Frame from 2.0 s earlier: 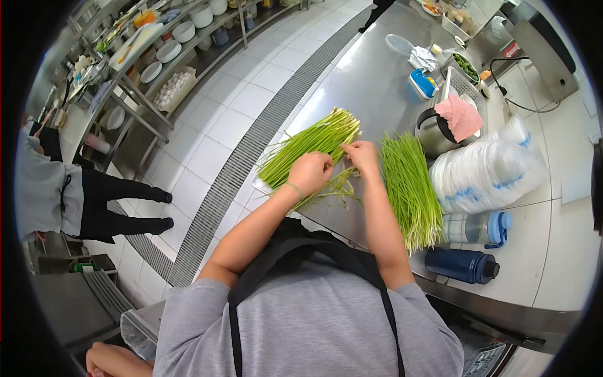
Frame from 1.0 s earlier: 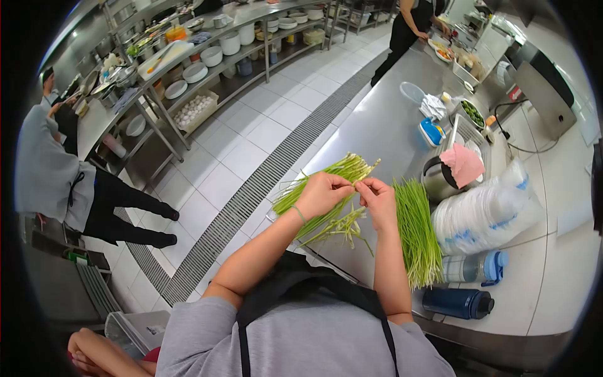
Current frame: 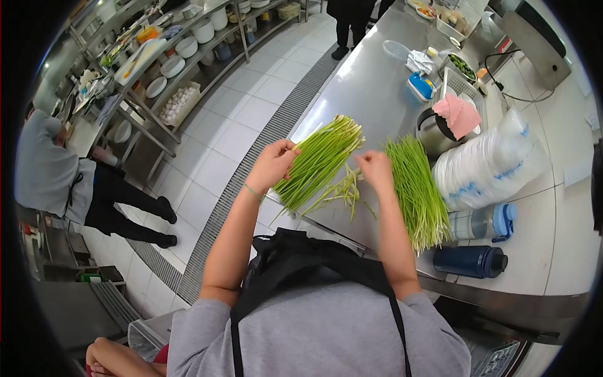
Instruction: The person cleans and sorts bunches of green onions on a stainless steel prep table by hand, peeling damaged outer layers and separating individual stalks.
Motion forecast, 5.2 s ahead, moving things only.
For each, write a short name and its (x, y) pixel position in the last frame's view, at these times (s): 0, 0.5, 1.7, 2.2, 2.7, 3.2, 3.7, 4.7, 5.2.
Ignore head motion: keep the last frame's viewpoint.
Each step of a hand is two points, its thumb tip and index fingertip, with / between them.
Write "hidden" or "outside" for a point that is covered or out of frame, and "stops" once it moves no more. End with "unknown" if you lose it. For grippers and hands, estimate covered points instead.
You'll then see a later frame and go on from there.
small handful of green onion stalks: (285, 158) (303, 161) (326, 148) (329, 144) (323, 148) (290, 156) (310, 155) (287, 150) (312, 161)
left hand: (296, 152)/(298, 153) (319, 157)/(315, 160) (347, 145)/(344, 146) (345, 135)/(345, 140) (341, 145)/(339, 150) (309, 158)/(306, 162) (325, 157)/(319, 157) (305, 148)/(302, 150) (329, 163)/(328, 167)
right hand: (354, 157)/(360, 160) (359, 142)/(360, 145) (375, 124)/(375, 120) (362, 135)/(358, 138) (369, 127)/(367, 125) (384, 131)/(381, 132) (359, 139)/(355, 141) (379, 162)/(374, 166) (356, 141)/(355, 140)

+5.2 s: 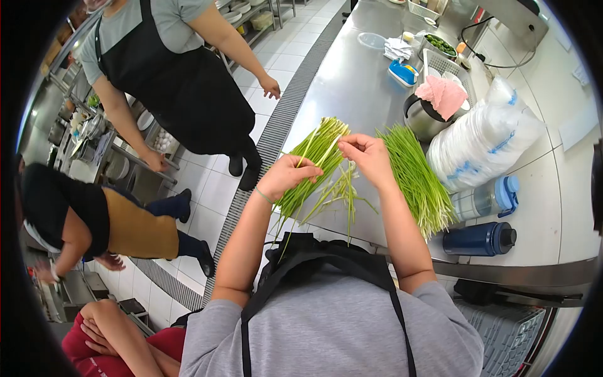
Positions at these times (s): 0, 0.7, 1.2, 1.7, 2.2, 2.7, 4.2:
small handful of green onion stalks: (301, 170) (310, 171) (308, 171) (302, 175) (319, 169) (320, 163) (310, 160)
single green onion stalk: (318, 164) (331, 162) (334, 162) (384, 189) (396, 195) hidden hidden
left hand: (318, 169)/(319, 172) (323, 169)/(326, 172) (324, 168)/(324, 172) (310, 160)/(311, 164) (336, 169)/(331, 175) (329, 163)/(324, 162) (327, 160)/(321, 159)
right hand: (342, 142)/(340, 141) (334, 151)/(328, 152) (336, 151)/(331, 150) (357, 160)/(349, 159) (368, 152)/(365, 149) (358, 173)/(358, 172) (355, 145)/(356, 147)

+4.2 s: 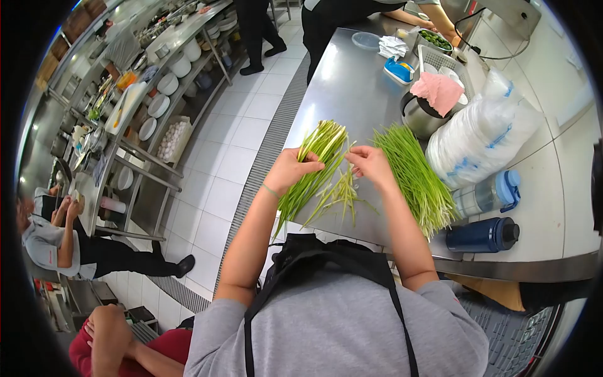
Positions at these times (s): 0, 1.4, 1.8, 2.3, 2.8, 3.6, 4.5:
small handful of green onion stalks: (306, 165) (297, 171) (302, 169) (326, 161) (322, 157) (313, 163) (302, 170)
left hand: (323, 164)/(318, 163) (308, 152)/(312, 159) (320, 159)/(319, 165) (336, 163)/(331, 161) (335, 149)/(333, 151) (332, 155)/(330, 157) (310, 149)/(313, 157)
right hand: (351, 147)/(352, 149) (354, 144)/(354, 145) (351, 156)/(356, 162) (361, 155)/(361, 160) (343, 141)/(343, 144) (345, 145)/(344, 148) (343, 149)/(349, 149)

